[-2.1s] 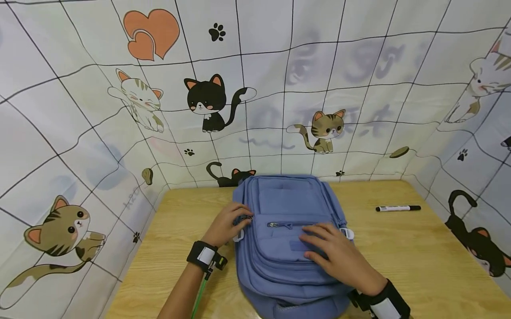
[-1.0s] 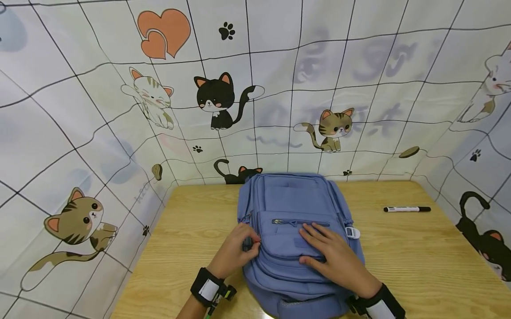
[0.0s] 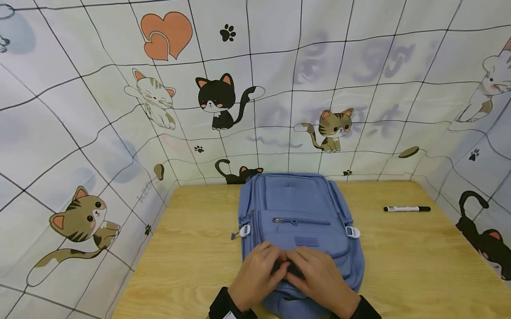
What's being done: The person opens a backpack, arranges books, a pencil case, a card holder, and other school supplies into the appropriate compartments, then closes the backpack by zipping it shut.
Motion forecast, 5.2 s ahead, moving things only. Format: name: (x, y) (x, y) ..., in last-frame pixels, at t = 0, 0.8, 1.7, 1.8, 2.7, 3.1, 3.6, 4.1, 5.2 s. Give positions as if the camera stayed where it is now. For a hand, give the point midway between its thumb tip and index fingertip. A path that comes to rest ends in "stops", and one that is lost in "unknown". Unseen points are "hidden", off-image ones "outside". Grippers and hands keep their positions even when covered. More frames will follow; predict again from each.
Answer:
white marker pen with black cap: (407, 209) (407, 209) (407, 209) (407, 209) (407, 209) (402, 208) (401, 215) (390, 198) (288, 213)
left hand: (290, 264) (285, 256) (284, 255) (283, 255) (283, 256) (285, 239) (284, 183) (284, 180) (285, 187)
right hand: (288, 265) (303, 264) (358, 244) (357, 240) (353, 211) (408, 209) (408, 220) (397, 204) (296, 218)

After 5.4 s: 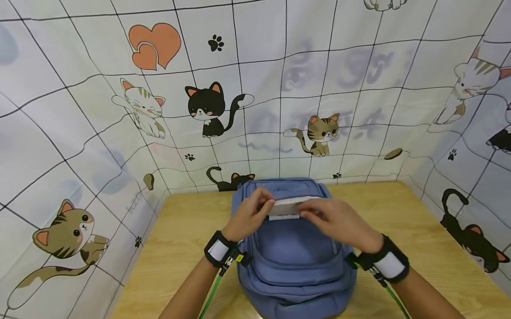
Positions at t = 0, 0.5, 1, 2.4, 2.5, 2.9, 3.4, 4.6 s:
left hand: (277, 202) (279, 260) (292, 237) unknown
right hand: (306, 211) (342, 208) (337, 221) (318, 274) (312, 274) (317, 270) stops

